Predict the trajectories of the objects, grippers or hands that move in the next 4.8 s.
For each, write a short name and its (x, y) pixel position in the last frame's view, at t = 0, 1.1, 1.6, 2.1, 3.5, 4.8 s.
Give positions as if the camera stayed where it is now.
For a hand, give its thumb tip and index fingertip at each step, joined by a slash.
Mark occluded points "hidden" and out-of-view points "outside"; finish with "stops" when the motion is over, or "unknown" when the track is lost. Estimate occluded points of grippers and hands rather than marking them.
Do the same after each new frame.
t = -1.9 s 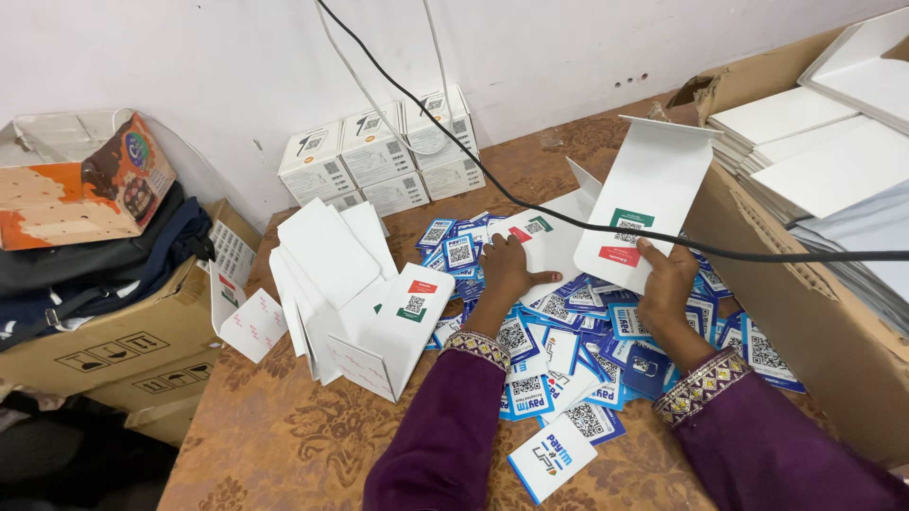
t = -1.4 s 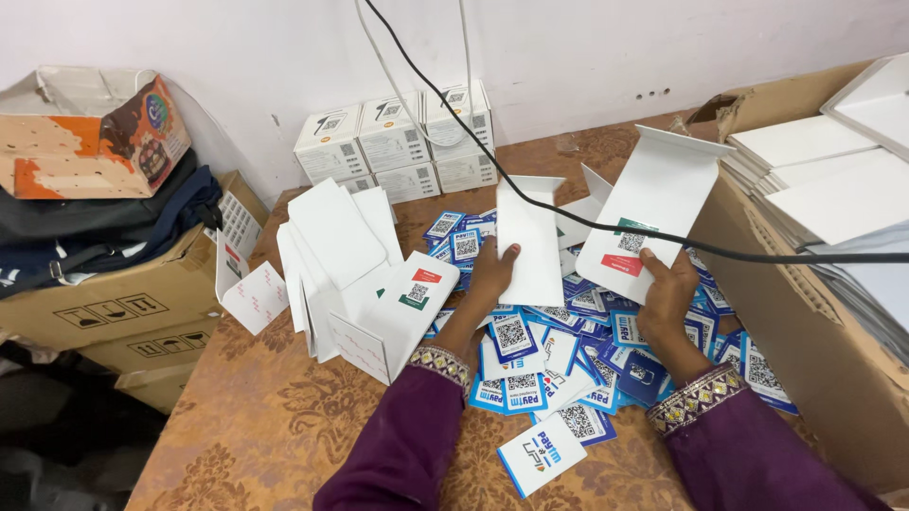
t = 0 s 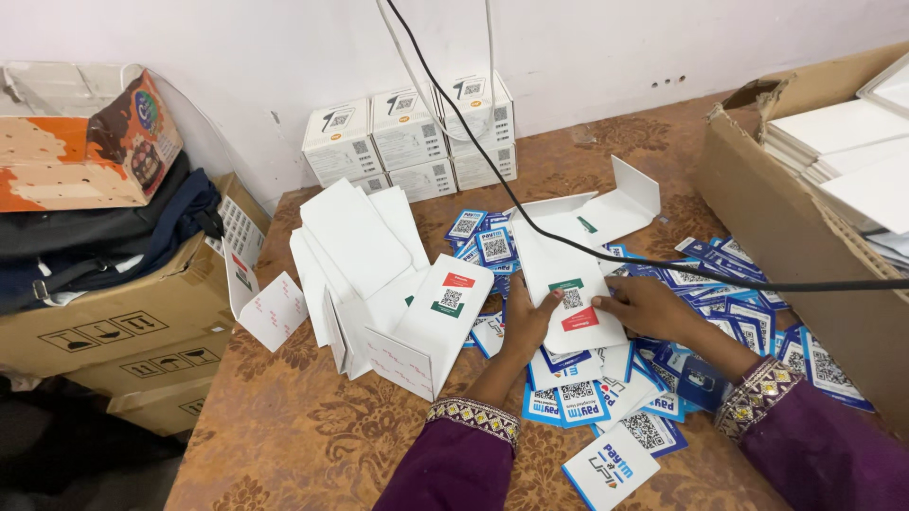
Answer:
white QR code stands (bunch): (565, 281) (538, 266) (538, 268) (543, 268) (608, 301) (654, 266)
white QR code stand: (608, 213) (609, 213) (614, 217) (613, 219) (610, 301) hidden
white QR code stand: (433, 324) (433, 324) (433, 324) (433, 324) (433, 324) (495, 279)
left hand: (562, 290)/(539, 272) (529, 282)/(519, 272) (527, 279)/(519, 271) (529, 277)/(522, 274) (581, 294)/(572, 282) (554, 306)/(572, 284)
right hand: (594, 297)/(607, 294) (574, 266)/(576, 229) (577, 260)/(582, 244) (670, 270)/(656, 244) (617, 312)/(613, 289) (670, 277)/(663, 263)

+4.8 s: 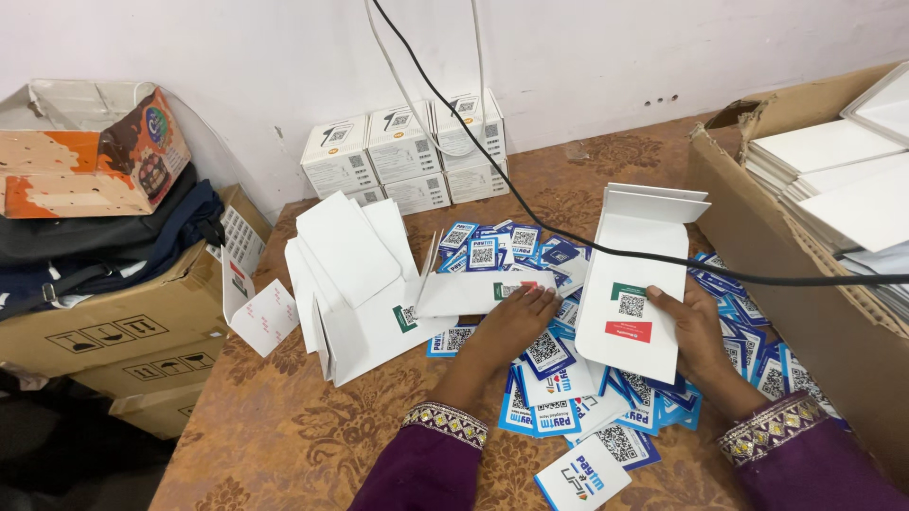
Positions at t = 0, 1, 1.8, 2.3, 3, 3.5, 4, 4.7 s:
white QR code stands (bunch): (638, 281) (618, 302) (644, 277) (627, 287) (618, 295) (620, 293) (644, 272) (621, 287)
white QR code stand: (480, 290) (464, 238) (573, 245) (625, 294) hidden hidden hidden hidden
white QR code stand: hidden (455, 247) (455, 247) (455, 247) (457, 254) (473, 244) (625, 271) (630, 296)
left hand: (540, 318)/(558, 297) (453, 261)/(453, 259) (520, 277)/(526, 262) (577, 320)/(571, 298) (483, 310)/(469, 277) (477, 284)/(479, 257) (558, 329)/(586, 305) (578, 376)/(618, 328)
right hand: (652, 292)/(647, 278) (631, 307)/(630, 288) (653, 290)/(645, 286) (633, 294)/(630, 286) (628, 302)/(627, 292) (636, 296)/(628, 290) (653, 290)/(640, 285) (647, 287)/(630, 281)

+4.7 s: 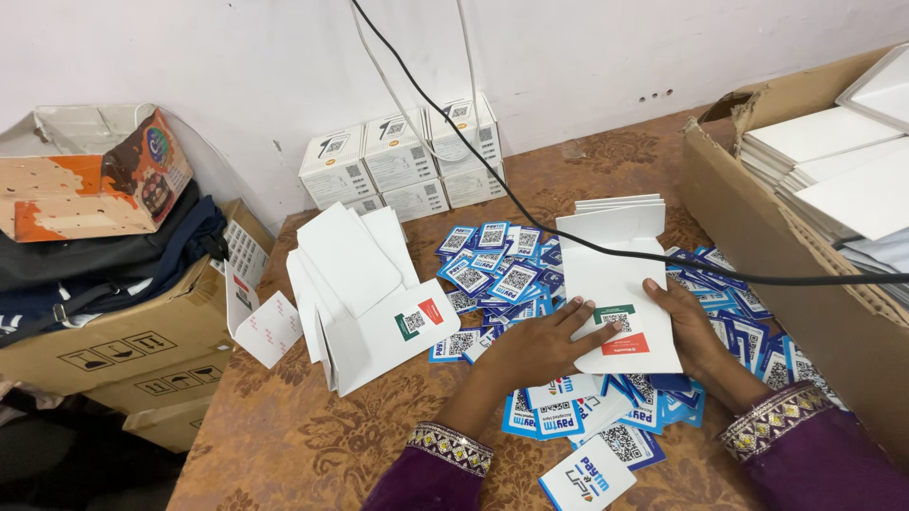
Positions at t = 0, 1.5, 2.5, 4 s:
white QR code stands (bunch): (622, 284) (618, 294) (631, 288) (641, 287)
white QR code stand: (391, 335) (391, 335) (499, 408) (549, 339)
white QR code stand: hidden hidden (483, 418) (525, 359)
white QR code stand: (257, 315) (282, 280) (467, 287) (456, 267)
stack of nested white stands: (348, 270) (348, 270) (505, 229) (512, 223)
left hand: (582, 375)/(620, 325) (309, 315)/(294, 303) (473, 276)/(468, 259) (525, 263)/(537, 247)
right hand: (648, 283)/(632, 278) (639, 301)/(632, 287) (654, 295)/(646, 288) (654, 294)/(652, 276)

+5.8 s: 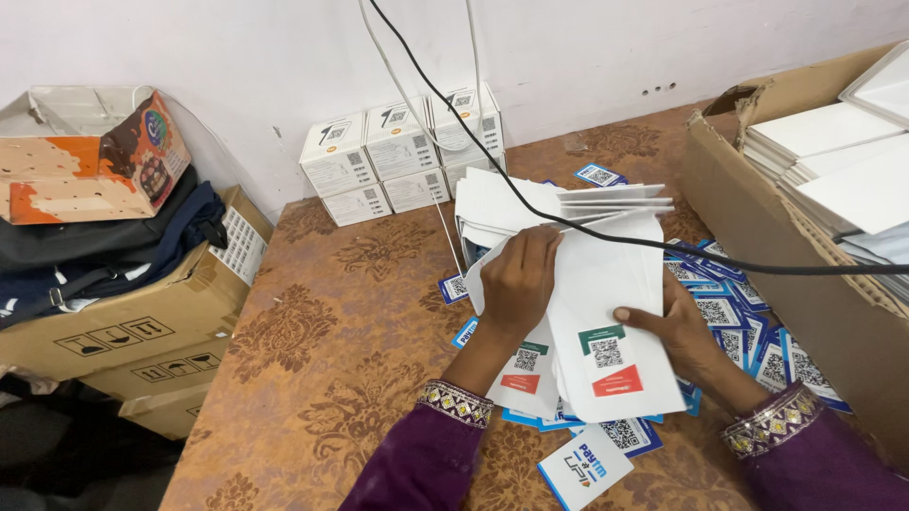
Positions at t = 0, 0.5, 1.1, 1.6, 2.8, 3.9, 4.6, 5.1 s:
white QR code stands (bunch): (614, 305) (686, 232) (682, 324) (660, 279) (589, 302) (588, 312) (586, 314) (676, 311)
left hand: (560, 237)/(549, 234) (611, 291)/(591, 232) (637, 324)/(613, 262) (618, 305)/(596, 258) (481, 324)/(492, 315) (523, 333)/(487, 278) (501, 335)/(485, 288) (519, 274)/(554, 276)
right hand: (621, 309)/(630, 261) (665, 293)/(664, 277) (658, 319)/(654, 300) (645, 316)/(640, 293) (658, 302)/(659, 289) (626, 323)/(626, 302) (631, 325)/(631, 306) (731, 312)/(736, 291)

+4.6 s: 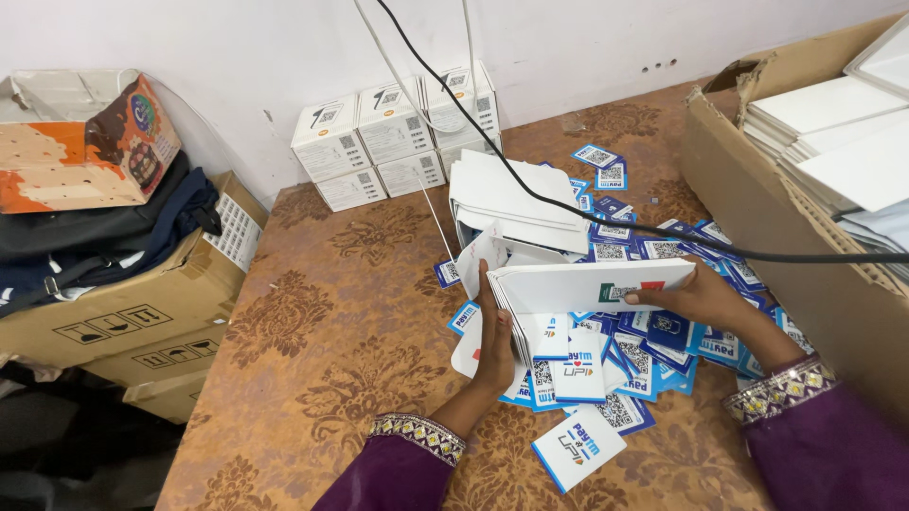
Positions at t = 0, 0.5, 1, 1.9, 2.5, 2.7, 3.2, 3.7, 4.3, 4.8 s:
white QR code stands (bunch): (585, 291) (673, 285) outside (880, 127) (876, 117) (883, 118) (885, 112) (863, 116) stops
white QR code stand: (476, 348) (476, 348) (476, 348) (476, 348) (476, 348) (476, 348) (476, 348) (476, 348) (476, 348) (515, 319)
left hand: (499, 311)/(483, 265) (518, 250)/(554, 252) (761, 132)/(774, 136) (866, 236)/(789, 147) (852, 213)/(788, 142) (840, 215)/(787, 138) (856, 210)/(800, 127) (886, 241)/(852, 204) (612, 293)/(616, 275) (536, 295)/(534, 284)
right hand: (631, 302)/(631, 283) (732, 289)/(739, 267) outside outside (875, 195)/outside (880, 196)/outside (890, 205)/outside (905, 231)/outside (665, 308)/(662, 276) (564, 288)/(568, 259)

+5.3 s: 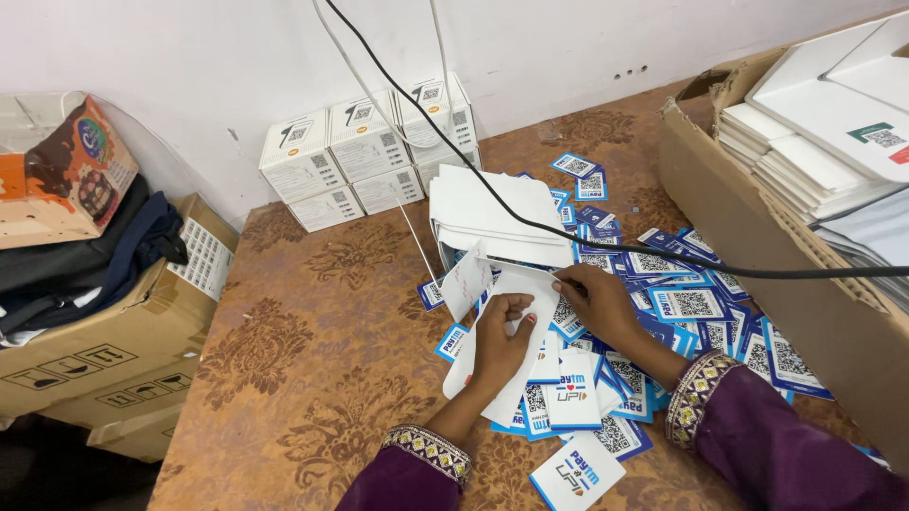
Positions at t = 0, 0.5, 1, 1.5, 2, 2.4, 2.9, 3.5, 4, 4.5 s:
white QR code stand: (507, 338) (594, 322) (602, 324) (601, 321) (603, 322) (600, 321) (602, 321) (600, 288) (613, 322) (603, 269)
white QR code stand: (456, 277) (456, 277) (456, 277) (463, 264) (464, 278) (490, 316) (469, 355) (575, 346) (574, 336) (593, 368)
left hand: (533, 317)/(528, 301) (565, 325)/(548, 287) (565, 326)/(553, 290) (496, 292)/(457, 251) (463, 287)/(451, 275) (561, 339)/(540, 321) (511, 350)/(515, 342) (643, 356)/(614, 326) (603, 327)/(578, 274) (579, 318)/(551, 305)
right hand: (554, 289)/(557, 275) (626, 248)/(623, 250) (615, 260)/(606, 264) (612, 258)/(601, 263) (613, 260)/(603, 262) (613, 261)/(604, 262) (614, 262)/(603, 261) (619, 254)/(608, 257) (610, 264)/(603, 255) (614, 261)/(606, 254)

